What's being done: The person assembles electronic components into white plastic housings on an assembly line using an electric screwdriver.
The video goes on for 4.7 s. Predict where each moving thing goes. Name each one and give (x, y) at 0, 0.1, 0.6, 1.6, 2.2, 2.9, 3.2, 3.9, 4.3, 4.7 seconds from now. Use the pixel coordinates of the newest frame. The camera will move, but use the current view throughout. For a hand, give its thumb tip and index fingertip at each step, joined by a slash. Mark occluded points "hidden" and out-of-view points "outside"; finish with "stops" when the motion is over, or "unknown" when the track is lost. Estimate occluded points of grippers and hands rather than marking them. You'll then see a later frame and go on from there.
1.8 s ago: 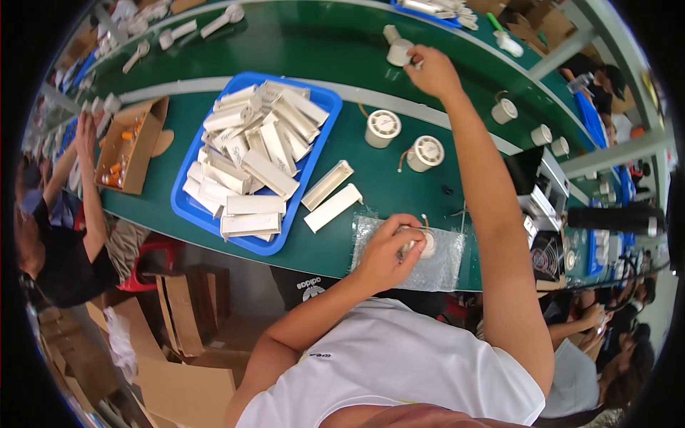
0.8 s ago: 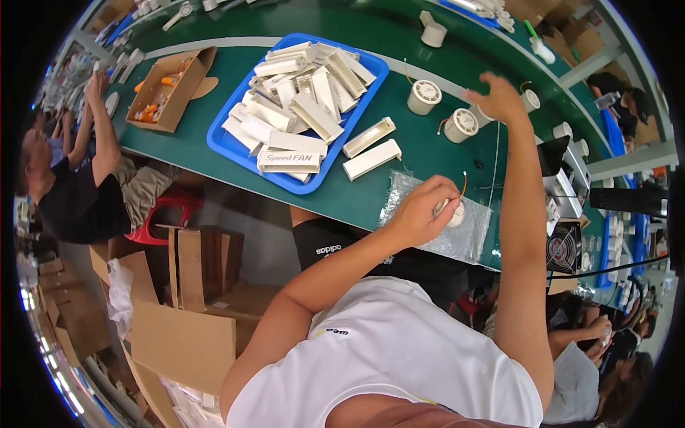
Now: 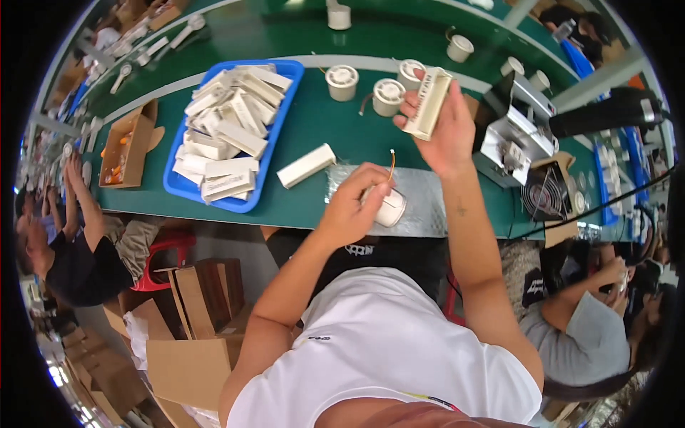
round white fan head with wire: (389, 207) (394, 217) (408, 235) (402, 203) (415, 198) (403, 205) (408, 210) (414, 201) (419, 202) (422, 204)
white plastic fan handle housing: (428, 104) (431, 119) (438, 170) (436, 190) (422, 186) (428, 195) (442, 199) (442, 182) (449, 187) (454, 191)
black electric screwdriver: (601, 116) (601, 116) (601, 116) (601, 116) (601, 116) (601, 116) (601, 116) (596, 143) (577, 131) (561, 166)
left hand: (388, 187)/(391, 189) (396, 198)/(398, 201) (406, 217)/(407, 215) (422, 222)/(416, 180) (426, 203)/(417, 177) (414, 216)/(416, 200) (418, 212)/(417, 205) (403, 175)/(402, 178) (411, 179)/(409, 180) (411, 181)/(414, 179)
right hand: (451, 80)/(422, 72) (453, 99)/(419, 91) (451, 153)/(426, 129) (418, 203)/(434, 165) (415, 197)/(427, 166) (413, 208)/(422, 184) (425, 211)/(439, 185) (630, 139)/(639, 133) (629, 115)/(642, 104) (631, 202)/(603, 149)

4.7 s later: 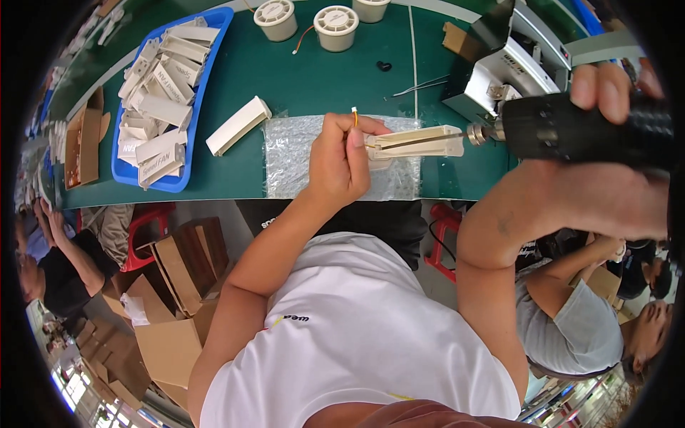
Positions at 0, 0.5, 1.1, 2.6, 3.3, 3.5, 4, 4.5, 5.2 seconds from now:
round white fan head with wire: (375, 158) (375, 148) (371, 135) (392, 143) (354, 146) (352, 152) (376, 155) (380, 157) (325, 100)
white plastic fan handle housing: (415, 143) (424, 139) (409, 115) (427, 131) (377, 114) (379, 126) (417, 141) (426, 148) (382, 99)
black electric screwdriver: (583, 128) (560, 120) (629, 156) (591, 133) (655, 139) (617, 96) (585, 140) (568, 139) (656, 155)
left hand: (358, 129)/(363, 126) (354, 127)/(363, 125) (357, 119)/(368, 117) (373, 128)/(378, 127) (344, 117)/(351, 121) (345, 124)/(351, 128) (362, 131)/(367, 129) (367, 134)/(370, 133) (338, 79)/(330, 75)
right hand: (672, 222)/(654, 129) (651, 219)/(615, 88) unknown

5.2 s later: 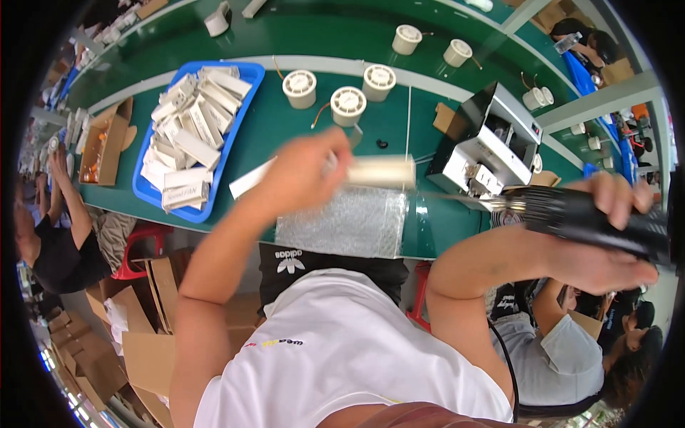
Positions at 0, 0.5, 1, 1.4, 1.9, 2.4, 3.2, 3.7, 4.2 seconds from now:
round white fan head with wire: (333, 166) (302, 20) (283, 28) stops
white plastic fan handle housing: (380, 172) (356, 15) (289, 24) stops
black electric screwdriver: (594, 219) (593, 162) (594, 147) stops
round white fan head with wire: (407, 40) (407, 40) outside (161, 163) (276, 189) (312, 208) (322, 218) (323, 222) (341, 211)
white plastic fan handle housing: hidden hidden hidden (225, 88) (338, 103) (372, 138) (384, 164) (389, 174) (404, 178)
left hand: (348, 157)/(341, 152) (363, 16)/(348, 3) outside (141, 152)/(148, 141) (287, 175)/(286, 169) (331, 199)/(327, 196) (343, 217)/(342, 212) (346, 223)/(344, 218) (363, 219)/(360, 202)
right hand: (638, 295)/(637, 197) (636, 150)/(644, 156) (371, 67)/(368, 46) (231, 98)/(236, 80) (343, 99)/(337, 83) (365, 144)/(378, 111) (361, 174)/(381, 137) (360, 183)/(382, 151) (374, 179)/(403, 157)

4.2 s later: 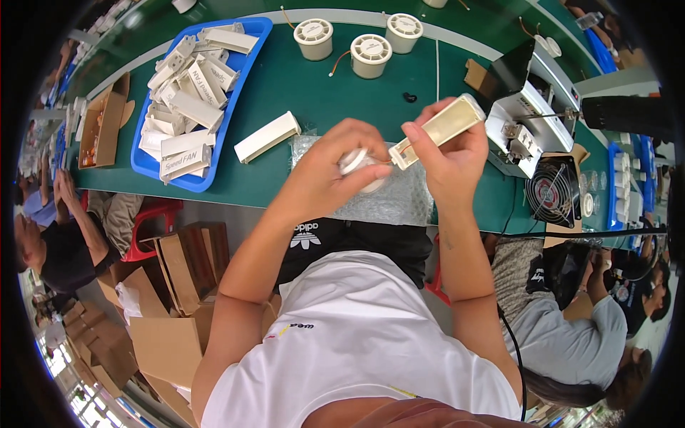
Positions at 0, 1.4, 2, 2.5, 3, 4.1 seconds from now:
black electric screwdriver: (628, 113) (628, 113) (628, 113) (611, 100) (604, 126) (579, 138)
round white fan head with wire: (363, 170) (378, 165) (364, 175) (380, 163) (368, 170) (368, 163)
white plastic fan handle housing: (437, 131) (404, 136) (413, 166) (426, 148) (423, 170) (414, 150)
left hand: (388, 180)/(385, 159) (403, 175)/(385, 128) (380, 187)/(384, 175) (391, 158)/(387, 156) (391, 155)/(386, 159) (373, 143)/(373, 144)
right hand: (402, 131)/(433, 107) (383, 165)/(396, 130) (386, 189)/(398, 157) unknown

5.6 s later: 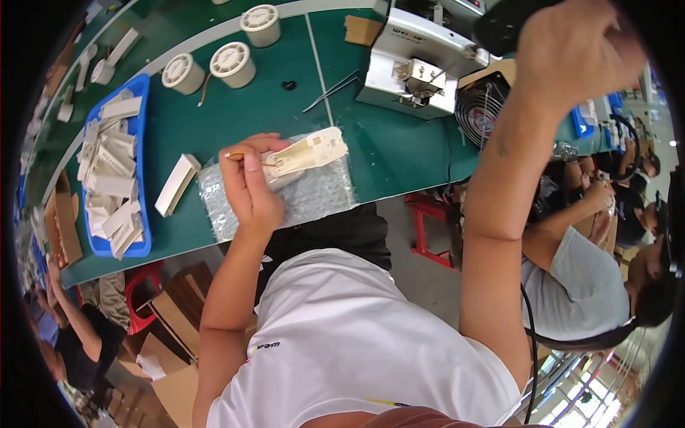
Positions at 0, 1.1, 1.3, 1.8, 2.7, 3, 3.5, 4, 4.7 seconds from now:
black electric screwdriver: (519, 21) (475, 111) (462, 58) (548, 22) (442, 99) (489, 94) (614, 64) outside outside
round white fan head with wire: (276, 174) (269, 173) (277, 168) (281, 169) (265, 169) (268, 172) (151, 42) (136, 30) (136, 30)
white plastic fan handle housing: (305, 153) (310, 149) (308, 139) (305, 143) (307, 145) (313, 145) outside (154, 5) (154, 5)
round white fan head with wire: outside outside outside outside outside outside outside outside (94, 242)
left hand: (250, 153)/(257, 152) (263, 145)/(270, 145) (264, 144)/(270, 145) (256, 150)/(264, 153) (268, 145)/(272, 152) (290, 162)/(283, 155) (171, 39)/(152, 20) outside (75, 242)/(80, 231)

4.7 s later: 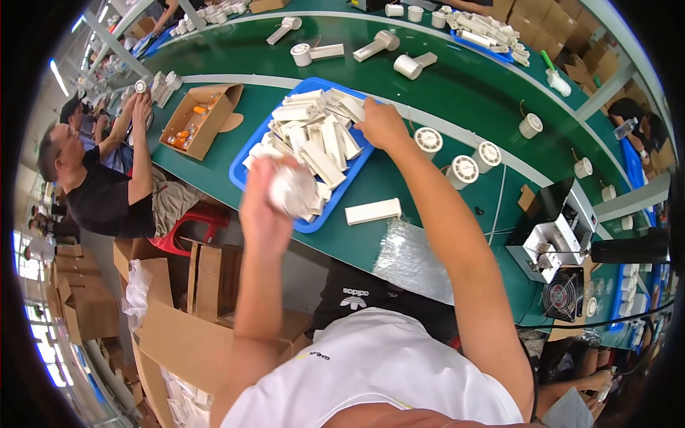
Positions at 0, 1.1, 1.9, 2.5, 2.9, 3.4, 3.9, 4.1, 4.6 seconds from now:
black electric screwdriver: (632, 251) (632, 251) (632, 251) (632, 251) (632, 251) (632, 251) (634, 270) (626, 264) (591, 282)
round white fan head with wire: (291, 189) (433, 245) (448, 261) (443, 256) (436, 263) (447, 255) (443, 253) (453, 259) (455, 261)
white plastic fan handle housing: (350, 107) (485, 226) (456, 243) (467, 254) (467, 251) (483, 251) (458, 241) (465, 245) (477, 255)
left hand: (259, 165)/(272, 163) (448, 265)/(446, 216) (448, 272)/(456, 241) (445, 270)/(451, 253) (439, 262)/(442, 258) (457, 241)/(454, 239) (435, 231)/(433, 235) (443, 235)/(442, 240) (449, 239)/(449, 241)
right hand: (356, 126)/(366, 104) (466, 238)/(477, 212) (439, 263)/(454, 240) (440, 268)/(454, 247) (444, 264)/(458, 244) (616, 234)/(640, 251) (668, 271)/(668, 261) (659, 248)/(658, 242) (640, 281)/(625, 242)

